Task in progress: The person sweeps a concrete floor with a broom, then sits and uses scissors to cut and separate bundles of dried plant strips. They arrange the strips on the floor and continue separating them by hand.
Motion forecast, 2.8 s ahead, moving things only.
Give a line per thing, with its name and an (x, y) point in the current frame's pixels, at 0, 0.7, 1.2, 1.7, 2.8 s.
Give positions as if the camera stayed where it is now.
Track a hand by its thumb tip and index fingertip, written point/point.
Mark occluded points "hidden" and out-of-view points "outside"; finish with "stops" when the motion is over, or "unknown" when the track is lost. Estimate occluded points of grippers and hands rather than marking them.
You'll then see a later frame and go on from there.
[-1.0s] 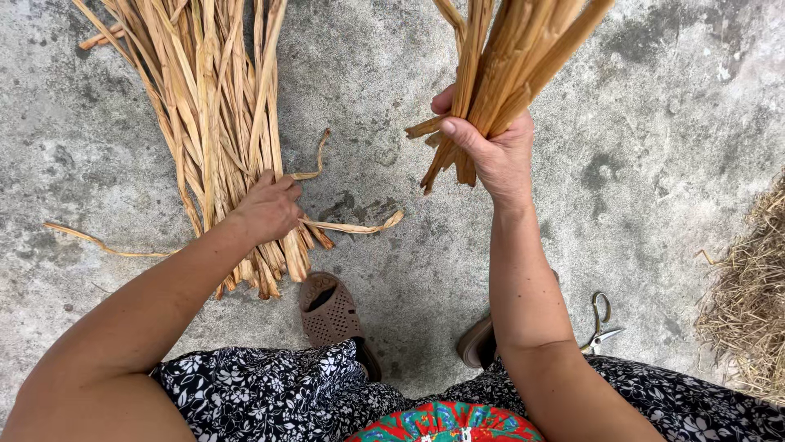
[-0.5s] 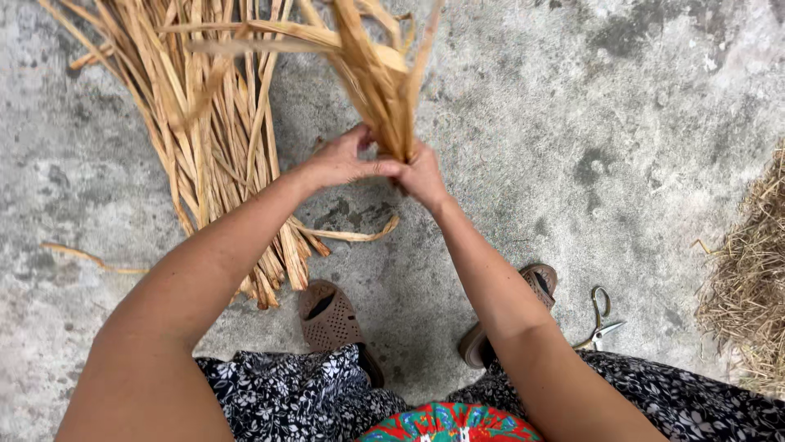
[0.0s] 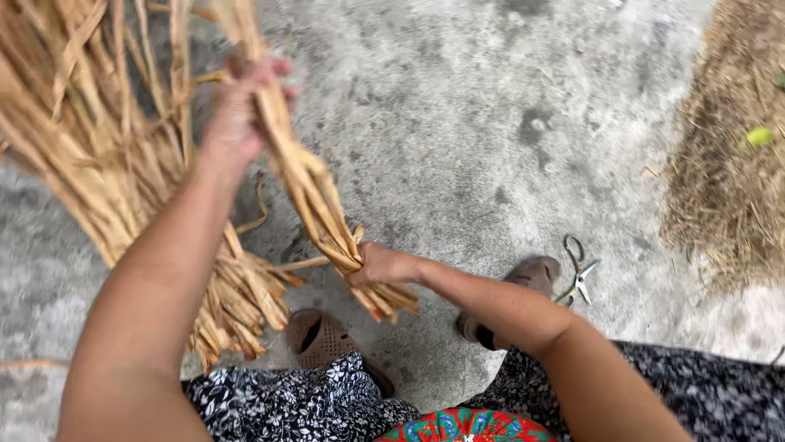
small bundle of dried plant strips: (300, 172) (531, 50) (548, 78) (563, 113) (579, 98)
left hand: (271, 66)/(272, 68) outside (466, 86)/(448, 73) (426, 176)/(420, 170) (383, 212)/(373, 206)
right hand: (349, 281)/(346, 269) (530, 148)/(530, 140) (548, 161)/(546, 162) (555, 154)/(552, 159) (578, 137)/(602, 125)

